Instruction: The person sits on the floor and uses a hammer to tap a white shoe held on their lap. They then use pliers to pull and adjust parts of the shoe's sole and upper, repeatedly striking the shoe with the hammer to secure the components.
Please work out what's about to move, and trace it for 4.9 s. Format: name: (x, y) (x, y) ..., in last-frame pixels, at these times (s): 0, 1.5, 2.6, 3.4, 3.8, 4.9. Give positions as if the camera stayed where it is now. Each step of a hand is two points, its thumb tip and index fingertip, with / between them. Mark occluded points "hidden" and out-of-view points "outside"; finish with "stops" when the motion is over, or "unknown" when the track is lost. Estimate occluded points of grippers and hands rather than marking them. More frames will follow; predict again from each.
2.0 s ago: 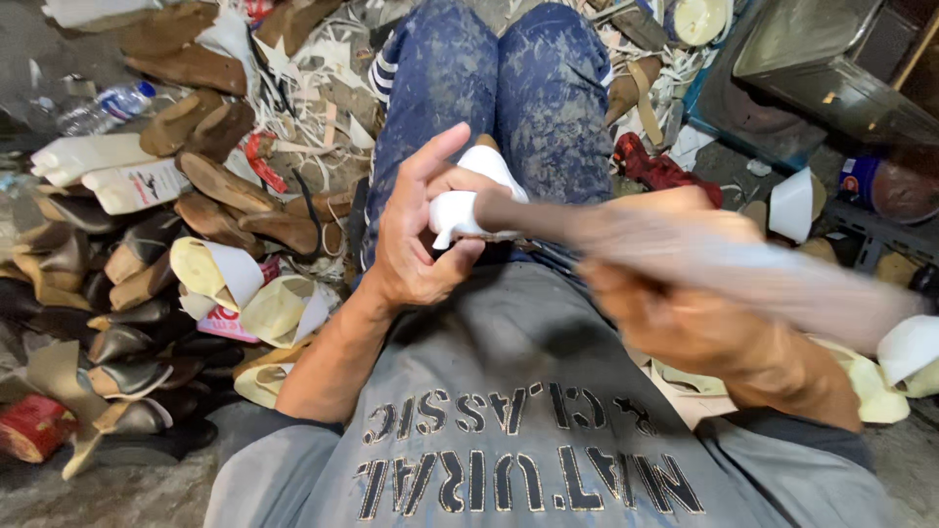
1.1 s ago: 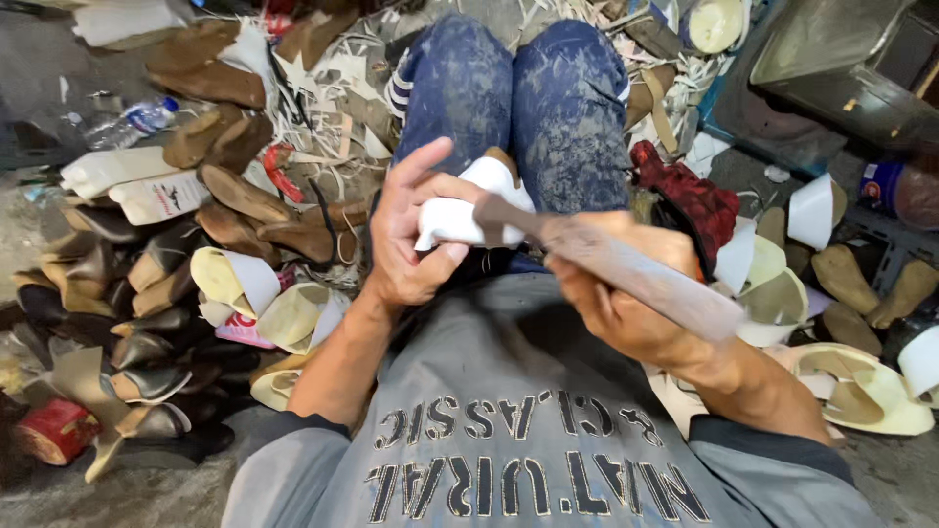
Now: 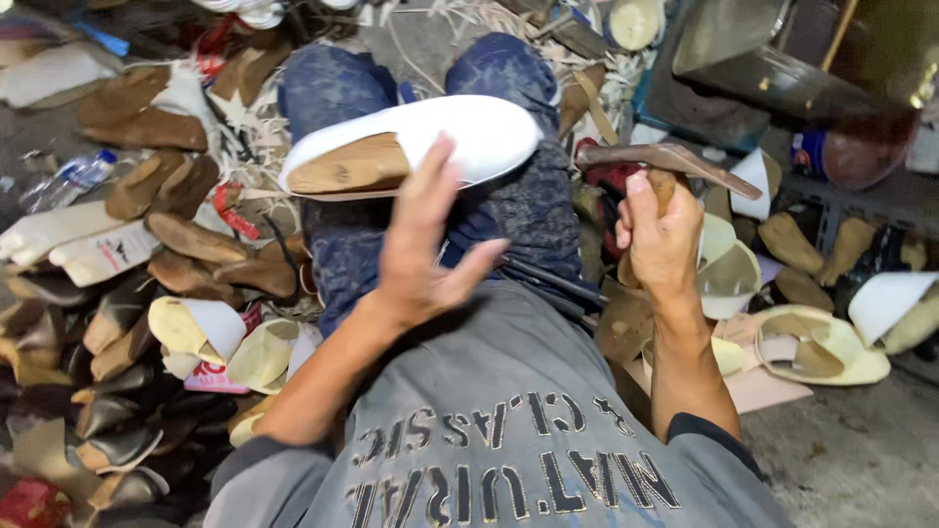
white shoe on wooden last: (411, 148) (365, 130) (440, 211) (438, 197) (415, 148) (420, 135)
black-handled lasting pliers: (546, 285) (546, 285) hidden hidden (569, 278) (553, 203)
left hand: (499, 243)/(455, 166) (299, 135)/(392, 74) (394, 184)/(459, 175) (393, 169)/(452, 161) (394, 202)/(378, 190) (346, 44)/(354, 49)

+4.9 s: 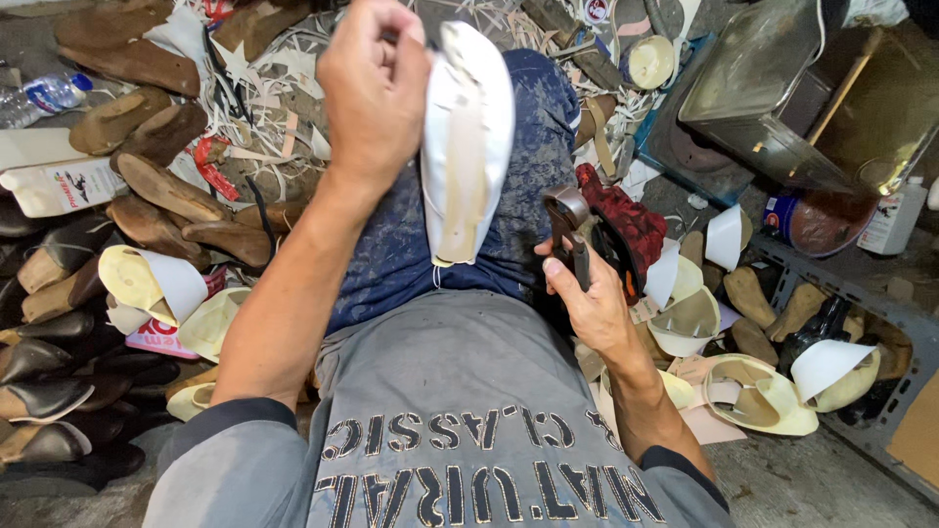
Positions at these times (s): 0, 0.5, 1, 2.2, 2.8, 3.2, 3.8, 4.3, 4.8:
white shoe on wooden last: (465, 144) (466, 145) (506, 194) (474, 205) (472, 187) (438, 146) (469, 163) (465, 174) (482, 184)
black-handled lasting pliers: (572, 235) (567, 232) (574, 211) (532, 35) (586, 105) (552, 257) (541, 233) (546, 255) (555, 276)
left hand: (415, 41)/(421, 47) (444, 47)/(441, 53) (503, 136)/(505, 139) (489, 102)/(492, 92) (502, 173)/(485, 88) (480, 184)/(444, 62) (500, 201)/(477, 90) (490, 207)/(472, 119) (490, 216)/(488, 151)
right hand: (552, 263)/(541, 252) (555, 260)/(542, 255) (579, 242)/(541, 250) (511, 104)/(525, 58) (577, 150)/(580, 113) (550, 286)/(527, 279) (569, 253)/(548, 258) (570, 291)/(543, 293) (561, 316)/(547, 276)

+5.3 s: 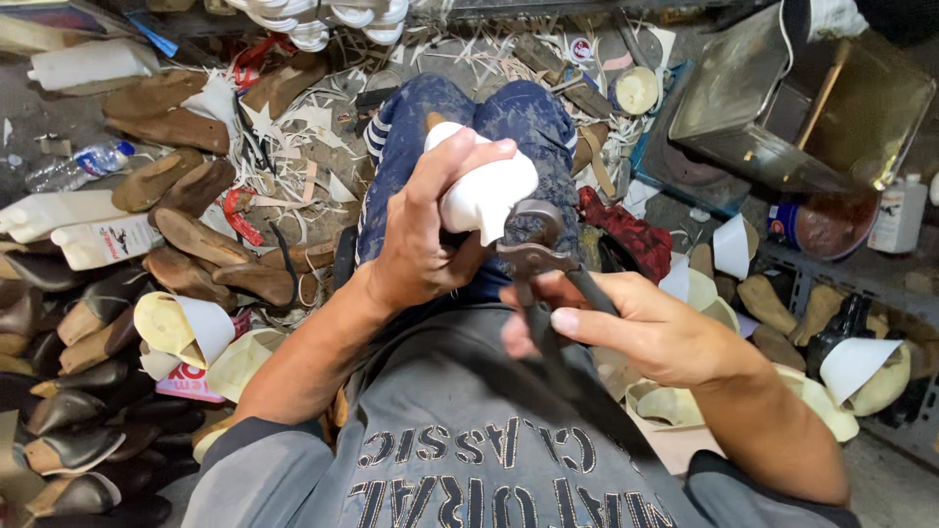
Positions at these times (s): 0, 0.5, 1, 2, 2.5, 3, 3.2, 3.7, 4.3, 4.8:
white shoe on wooden last: (481, 179) (470, 176) (508, 209) (461, 162) (473, 184) (463, 210) (462, 196) (436, 151) (443, 153) (437, 148)
black-handled lasting pliers: (546, 274) (529, 264) (597, 318) (530, 259) (536, 289) (524, 320) (534, 310) (538, 258) (478, 224) (469, 218)
left hand: (490, 218)/(458, 148) (476, 210)/(475, 159) (526, 261)/(537, 217) (479, 201)/(477, 135) (477, 251)/(495, 191) (478, 282)/(491, 227) (471, 254)/(482, 195) (417, 155)/(431, 89) (415, 161)/(429, 99) (406, 156)/(421, 94)
right hand: (557, 319)/(516, 307) (530, 294)/(507, 281) (611, 361)/(564, 376) (523, 287)/(512, 280) (529, 315)/(540, 321) (529, 322)/(517, 309) (533, 338)/(519, 287) (525, 299)/(501, 284) (492, 261)/(458, 243) (486, 260)/(455, 223)

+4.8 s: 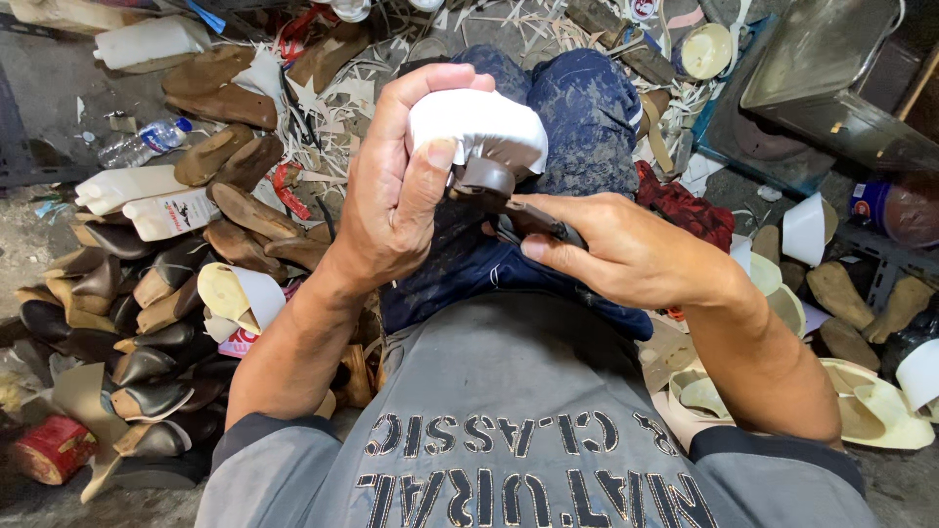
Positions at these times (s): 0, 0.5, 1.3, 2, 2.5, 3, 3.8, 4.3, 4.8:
white shoe on wooden last: (478, 135) (484, 146) (497, 168) (513, 179) (519, 193) (495, 162) (502, 184) (482, 164) (496, 199)
black-handled lasting pliers: (511, 205) (541, 235) (553, 215) (578, 257) (568, 272) (533, 213) (530, 241) (509, 213) (516, 271)
left hand: (444, 147)/(463, 73) (454, 160)/(478, 97) (476, 187)/(498, 121) (501, 224)/(528, 161) (522, 238)/(546, 189) (479, 173)/(494, 113) (493, 209)/(509, 151) (459, 174)/(472, 110) (491, 246)/(513, 189)
right hand: (527, 251)/(496, 209) (556, 269)/(549, 226) (572, 266)/(546, 215) (613, 268)/(589, 254) (599, 297)/(592, 268) (549, 235)/(544, 209) (563, 255)/(550, 218) (529, 223)/(515, 199) (520, 291)/(510, 300)

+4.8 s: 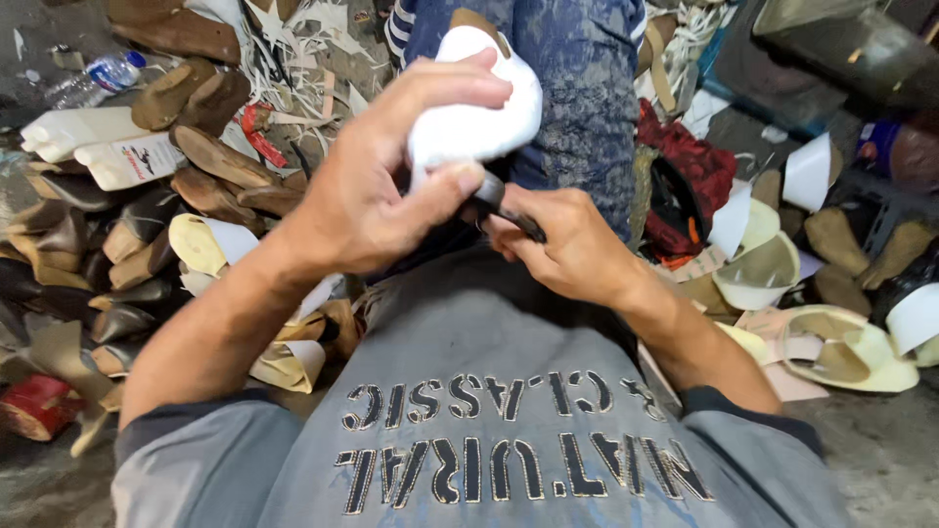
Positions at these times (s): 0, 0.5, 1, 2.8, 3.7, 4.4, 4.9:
white shoe on wooden last: (475, 103) (469, 9) outside (506, 13) (496, 6) (471, 20) (479, 86)
cobbler's hammer: hidden hidden hidden (855, 1) outside (751, 0) (563, 56)
black-handled lasting pliers: (505, 210) (576, 220) stops
left hand: (470, 162)/(497, 92) (487, 34)/outside (537, 9)/outside (533, 43)/outside (505, 45)/outside (483, 56)/outside (457, 80)/(416, 24)
right hand: (510, 229)/(498, 238) outside unknown

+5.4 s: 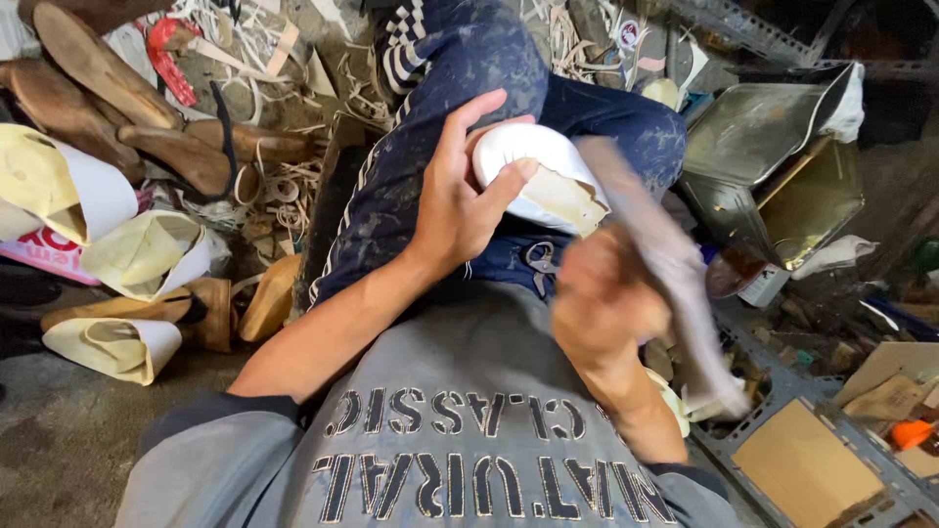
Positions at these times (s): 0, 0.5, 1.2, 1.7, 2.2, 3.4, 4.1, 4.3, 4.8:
white shoe on wooden last: (540, 179) (541, 182) (535, 178) (543, 197) (579, 197) (580, 224) (586, 300) stops
cobbler's hammer: (653, 264) (657, 264) (603, 212) (723, 198) (662, 220) (696, 225) (705, 430) (649, 397) (663, 352)
left hand: (527, 169)/(500, 98) (527, 165)/(504, 94) (526, 159)/(510, 90) (608, 149)/(632, 116) (637, 70)/(637, 132) (631, 107)/(635, 119) (537, 329)/(589, 235) (546, 321)/(588, 234) (538, 334)/(583, 228)
right hand: (577, 239)/(568, 233) (569, 228)/(595, 214) (555, 204)/(556, 195) (690, 200)/(678, 190) (642, 208)/(628, 188) (658, 214)/(658, 198) (653, 401)/(655, 419) (625, 383)/(616, 369) (621, 356)/(623, 324)

